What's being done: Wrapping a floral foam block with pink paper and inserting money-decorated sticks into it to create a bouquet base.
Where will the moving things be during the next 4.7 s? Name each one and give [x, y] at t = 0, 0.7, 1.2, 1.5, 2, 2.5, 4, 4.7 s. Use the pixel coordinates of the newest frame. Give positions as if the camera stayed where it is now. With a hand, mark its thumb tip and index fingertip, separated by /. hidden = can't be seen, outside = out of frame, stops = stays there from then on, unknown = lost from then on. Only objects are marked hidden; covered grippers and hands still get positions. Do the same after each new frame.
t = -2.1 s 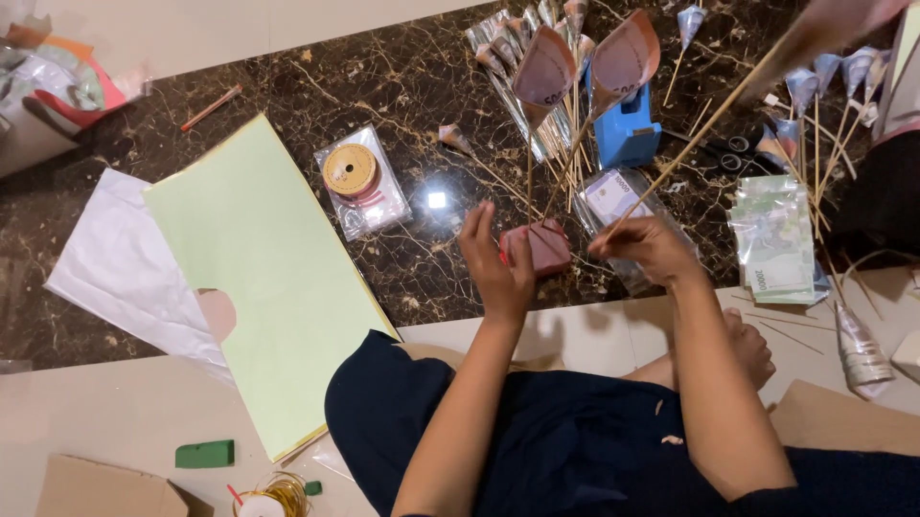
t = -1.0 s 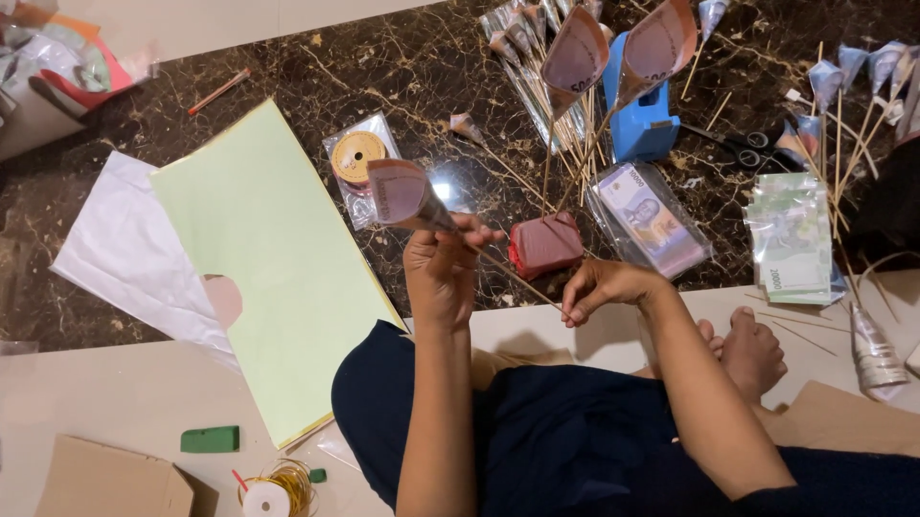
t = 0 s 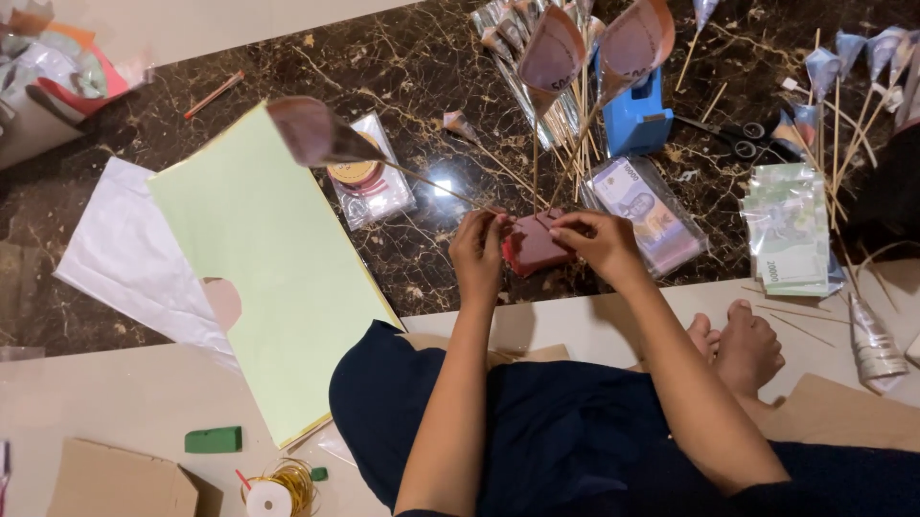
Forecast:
money cone on a wooden stick: [345, 146] [419, 152] [426, 154] [432, 155] [436, 154] [437, 160] [469, 122] [471, 123]
left hand: [497, 215]/[505, 213] [511, 212]/[517, 216] stops

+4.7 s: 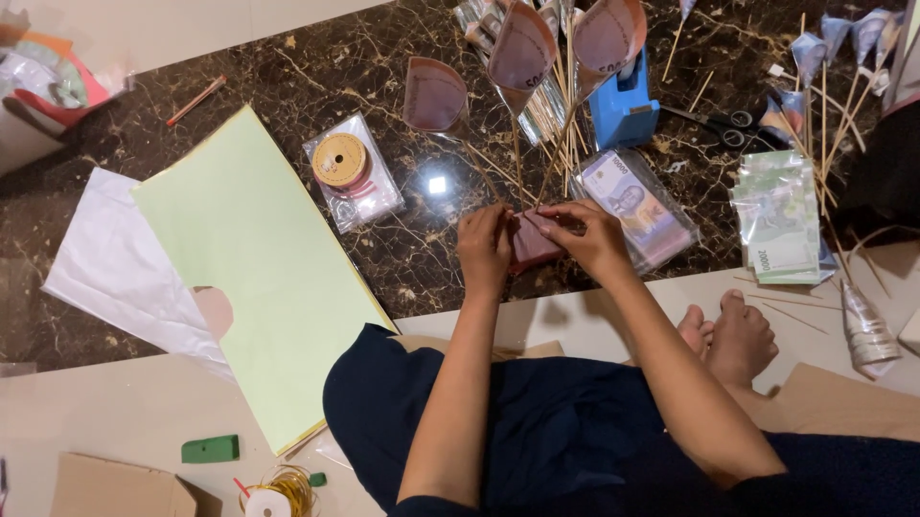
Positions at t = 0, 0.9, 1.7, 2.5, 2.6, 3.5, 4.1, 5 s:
money cone on a wooden stick: hidden hidden hidden hidden hidden [300, 126] [305, 174] [357, 154]
left hand: [503, 212]/[510, 210] [506, 212]/[509, 210] [511, 212]/[501, 198] [476, 207]/[476, 193] [475, 207]/[475, 194] [512, 256]/[507, 253] [485, 226]/[484, 225] [494, 219]/[494, 215]
right hand: [542, 229]/[546, 208] [542, 228]/[546, 208] [564, 208]/[565, 196] [582, 157]/[582, 147] [592, 162]/[595, 151] [522, 264]/[518, 249] [543, 233]/[545, 223] [552, 228]/[551, 217]

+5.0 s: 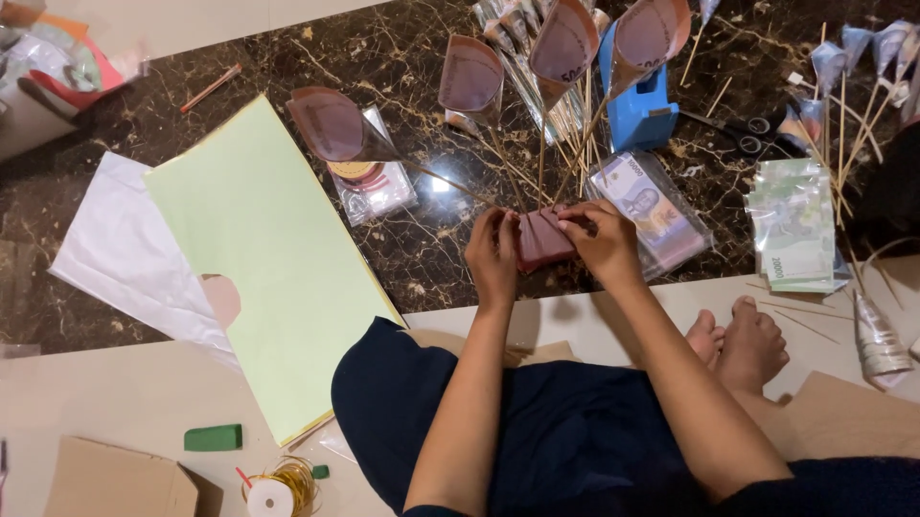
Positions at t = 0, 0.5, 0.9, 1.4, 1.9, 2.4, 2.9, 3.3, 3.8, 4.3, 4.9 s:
money cone on a wooden stick: [374, 144] [375, 142] [386, 133] [397, 124] [413, 123] [408, 131] [417, 133] [426, 134] stops

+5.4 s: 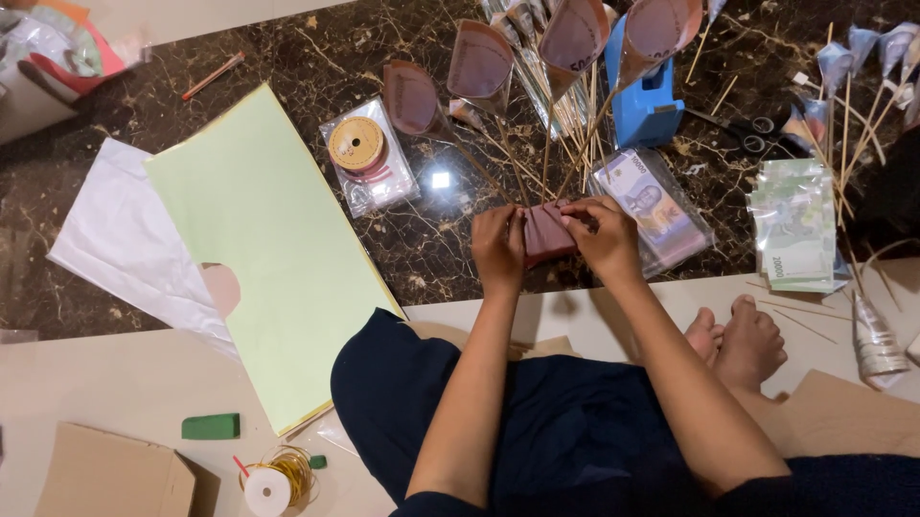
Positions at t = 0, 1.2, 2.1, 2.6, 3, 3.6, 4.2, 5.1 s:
money cone on a wooden stick: hidden hidden [796, 32] [781, 39] [755, 42] [734, 49] [732, 54] [725, 66]
left hand: [517, 211]/[517, 212] [505, 211]/[501, 198] [556, 233]/[518, 205] stops
right hand: [564, 222]/[563, 210] [616, 155]/[626, 143] [575, 201]/[583, 197] [571, 195]/[576, 191] [567, 195]/[573, 193] [566, 198]/[572, 199] [565, 202]/[572, 203] [573, 194]/[574, 201]

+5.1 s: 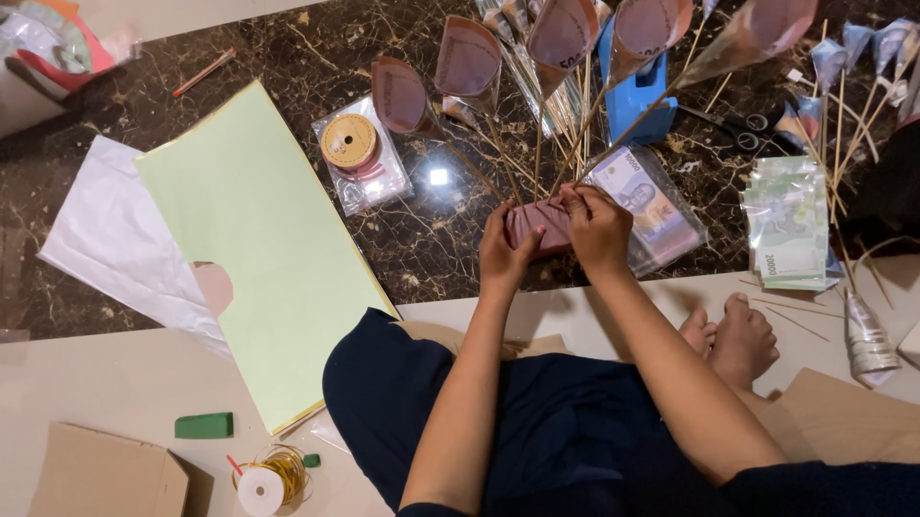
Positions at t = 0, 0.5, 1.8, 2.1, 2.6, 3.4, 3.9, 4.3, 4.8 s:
money cone on a wooden stick: [707, 63] [697, 62] [694, 61] stops
money cone on a wooden stick: hidden hidden hidden hidden hidden [804, 41] [312, 186] [319, 220] [295, 212]
left hand: [545, 232]/[514, 205] [545, 231]/[514, 205] [545, 229]/[514, 203] [546, 233]/[514, 205] [546, 234]/[514, 206] [501, 234]/[475, 200] [537, 278]/[522, 250] [511, 259]/[505, 246] [481, 231]/[484, 223]
right hand: [562, 191]/[563, 199] [560, 192]/[562, 200] [556, 197]/[559, 199] [593, 169]/[598, 163] [579, 163]/[586, 157] [705, 129]/[723, 121] [560, 273]/[549, 268] [520, 271]/[517, 261] [546, 231]/[550, 222]

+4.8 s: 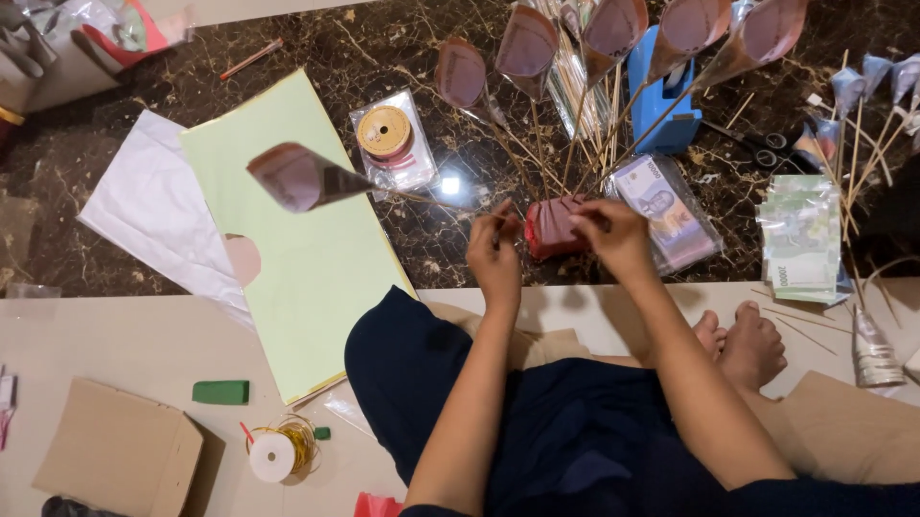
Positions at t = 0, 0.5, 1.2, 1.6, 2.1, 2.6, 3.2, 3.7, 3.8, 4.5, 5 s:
money cone on a wooden stick: [342, 182] [380, 144] [396, 133] [400, 131] [403, 126] [423, 121] [423, 122] [418, 132] stops
left hand: [512, 216]/[516, 208] [523, 199]/[526, 198] [519, 197]/[522, 187] [524, 196]/[526, 187] [526, 195]/[528, 188] [531, 198]/[534, 194] [533, 202]/[535, 198] [533, 207]/[523, 188] [528, 204]/[523, 195] [526, 202]/[529, 202] [529, 205]/[529, 204]
right hand: [571, 224]/[576, 216] [575, 225]/[591, 204] stops

